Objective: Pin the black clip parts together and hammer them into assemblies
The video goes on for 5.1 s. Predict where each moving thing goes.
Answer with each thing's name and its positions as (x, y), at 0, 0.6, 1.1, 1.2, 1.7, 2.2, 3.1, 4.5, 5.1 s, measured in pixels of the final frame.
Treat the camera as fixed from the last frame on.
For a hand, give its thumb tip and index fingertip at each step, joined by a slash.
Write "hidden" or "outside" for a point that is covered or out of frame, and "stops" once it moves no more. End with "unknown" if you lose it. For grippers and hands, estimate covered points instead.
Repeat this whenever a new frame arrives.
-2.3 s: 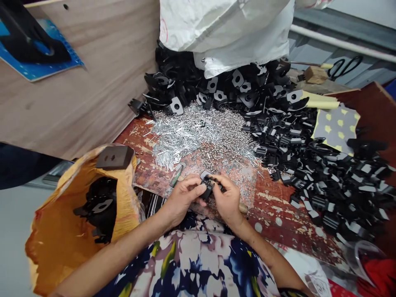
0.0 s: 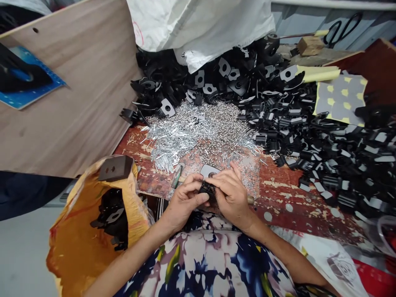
black clip plate with hole: (209, 176) (208, 178) (202, 180) (202, 180) (207, 175) (207, 177) (206, 175) (215, 173) (210, 167)
small black clip lever: (209, 189) (222, 173) (220, 179) (218, 181) (209, 183) (206, 186) (207, 187) (219, 189) (217, 181)
left hand: (211, 195)/(210, 200) (203, 188)/(205, 195) (206, 193)/(200, 188) (205, 192)/(201, 186) (208, 189)/(212, 194) (203, 189)/(209, 192) (206, 187)/(207, 191) (222, 194)/(213, 200) (218, 182)/(210, 191)
right hand: (216, 184)/(203, 183) (229, 174)/(217, 165) (222, 182)/(221, 165) (218, 183)/(214, 178) (215, 178)/(206, 177) (215, 185)/(203, 181) (211, 187)/(200, 182) (221, 195)/(225, 187) (231, 164)/(227, 166)

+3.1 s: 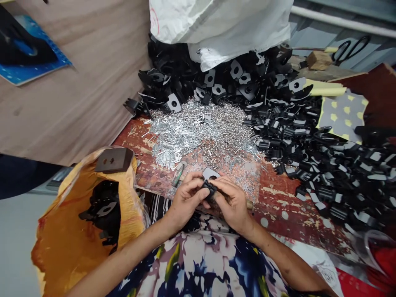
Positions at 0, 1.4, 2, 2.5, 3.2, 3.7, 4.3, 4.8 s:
wooden-handled hammer: (179, 176) (179, 176) (179, 176) (179, 176) (179, 176) (179, 176) (179, 176) (190, 181)
black clip plate with hole: (210, 177) (219, 176) (214, 169) (213, 175) (210, 177) (205, 177) (198, 171) (188, 185)
small black clip lever: (210, 189) (222, 192) (219, 184) (204, 182) (200, 186) (192, 184) (193, 183) (187, 188)
thin metal pin: hidden hidden hidden hidden hidden (247, 156) (193, 179) (195, 184)
left hand: (210, 189)/(210, 193) (224, 197)/(215, 203) (220, 185)/(212, 193) (211, 178)/(197, 188) (203, 181)/(197, 187) (189, 173)/(192, 177) (191, 173)/(193, 178) (176, 186)/(184, 181)
right hand: (214, 189)/(204, 184) (224, 199)/(227, 190) (235, 169)/(230, 169) (248, 165)/(241, 166) (247, 161)/(241, 160) (250, 157)/(245, 156) (200, 182)/(192, 183) (199, 185)/(191, 191)

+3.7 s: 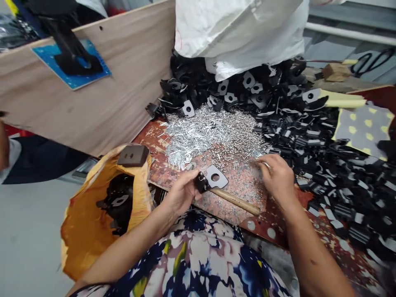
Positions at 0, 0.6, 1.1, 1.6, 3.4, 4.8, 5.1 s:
wooden-handled hammer: (224, 196) (224, 196) (214, 191) (207, 187) (224, 190) stops
black clip plate with hole: (214, 177) (208, 171) (198, 182) (164, 197) hidden hidden hidden
small black clip lever: hidden hidden hidden hidden hidden (273, 161) (251, 166)
thin metal pin: (257, 162) (203, 177) (206, 181) hidden hidden hidden hidden
left hand: (200, 171)/(202, 176) (202, 171)/(203, 177) (188, 182)/(194, 179) (161, 193)/(166, 197) (171, 190)/(167, 190) (205, 182)/(204, 180) (210, 181)/(208, 184)
right hand: (260, 163)/(254, 162) (210, 181)/(202, 181) (209, 183)/(201, 188) (221, 198)/(224, 196) (269, 115)/(261, 116) (268, 163)/(262, 158) (250, 164)/(245, 161)

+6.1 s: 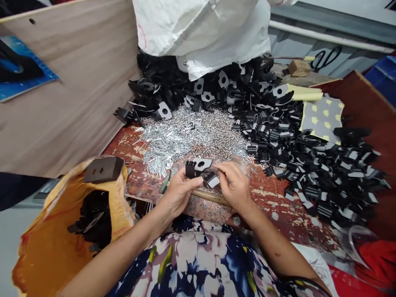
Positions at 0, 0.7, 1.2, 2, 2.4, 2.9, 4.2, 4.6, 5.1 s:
black clip plate with hole: (199, 166) (193, 163) (189, 176) (204, 181) (198, 176) (199, 180) (201, 183) (200, 181) (193, 176)
small black clip lever: (212, 180) (212, 180) (228, 182) (201, 193) (193, 186) (195, 190) (194, 189) (192, 189) (180, 186)
left hand: (206, 180)/(200, 174) (200, 180)/(192, 170) (185, 180)/(186, 187) (202, 194)/(202, 204) (197, 190)/(194, 192) (197, 191)/(194, 193) (198, 188)/(186, 197) (195, 189)/(186, 197) (174, 172)/(185, 184)
right hand: (222, 171)/(212, 167) (223, 166)/(218, 165) (226, 185)/(224, 178) (209, 193)/(196, 189) (239, 166)/(231, 163) (248, 152)/(247, 157) (243, 173)/(236, 168) (237, 171)/(231, 169) (235, 166)/(227, 164)

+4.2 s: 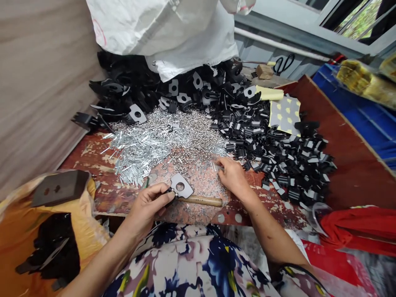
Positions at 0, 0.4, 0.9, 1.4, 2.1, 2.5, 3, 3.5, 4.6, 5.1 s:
wooden-handled hammer: (189, 199) (189, 199) (189, 199) (189, 199) (189, 199) (189, 199) (174, 189) (187, 170) (172, 197) (186, 199)
black clip plate with hole: (179, 186) (178, 185) (168, 180) (172, 176) (171, 179) (141, 215) (129, 219) (130, 216) (122, 221) hidden
small black clip lever: (171, 194) (169, 194) (154, 194) (164, 192) (148, 211) (137, 222) hidden hidden hidden hidden
thin metal pin: hidden hidden (207, 165) (166, 187) hidden hidden hidden hidden hidden hidden
left hand: (175, 192)/(164, 204) (172, 193)/(164, 204) (145, 179)/(160, 190) (163, 179)/(168, 185) (164, 183)/(161, 191) (147, 220)/(140, 204) (123, 216)/(136, 211) (123, 213)/(138, 211) (116, 217)/(129, 221) unknown
right hand: (223, 170)/(216, 166) (218, 169)/(212, 167) (214, 164)/(206, 164) (179, 190)/(164, 187) (156, 203)/(141, 207) (157, 213)/(151, 214) (187, 194)/(192, 193) (195, 183)/(197, 176) (185, 209)/(176, 199) (209, 145)/(209, 154)

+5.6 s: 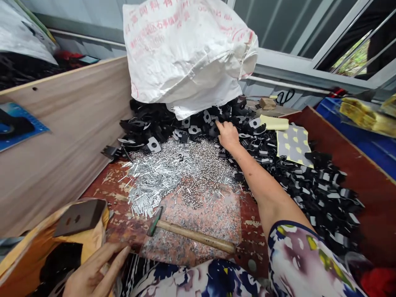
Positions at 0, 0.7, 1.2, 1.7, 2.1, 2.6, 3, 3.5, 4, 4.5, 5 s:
black clip plate with hole: hidden (192, 221) (180, 215) (177, 212) (179, 206) (216, 203) (218, 203) (228, 206) (211, 221) (207, 220) (200, 221)
small black clip lever: hidden hidden (247, 185) (236, 199) (220, 210) (222, 213) (225, 215) (243, 201) (241, 211) (207, 233) (198, 235)
left hand: (124, 256)/(127, 252) (187, 223)/(183, 221) (174, 229)/(169, 216) (178, 232)/(169, 243) (180, 224)/(179, 231) (212, 208)/(215, 209) (217, 207)/(219, 209) (228, 216)/(227, 220) (208, 223)/(203, 233) (207, 240)/(210, 240) (199, 240)/(200, 243)
right hand: (221, 134)/(217, 122) (207, 223)/(205, 207) (250, 189)/(247, 180) (242, 200)/(233, 190) (223, 206)/(214, 200) (223, 208)/(219, 200) (233, 220)/(221, 207) (248, 210)/(240, 201) (241, 212)/(241, 209) (214, 226)/(202, 223) (204, 239)/(195, 231)

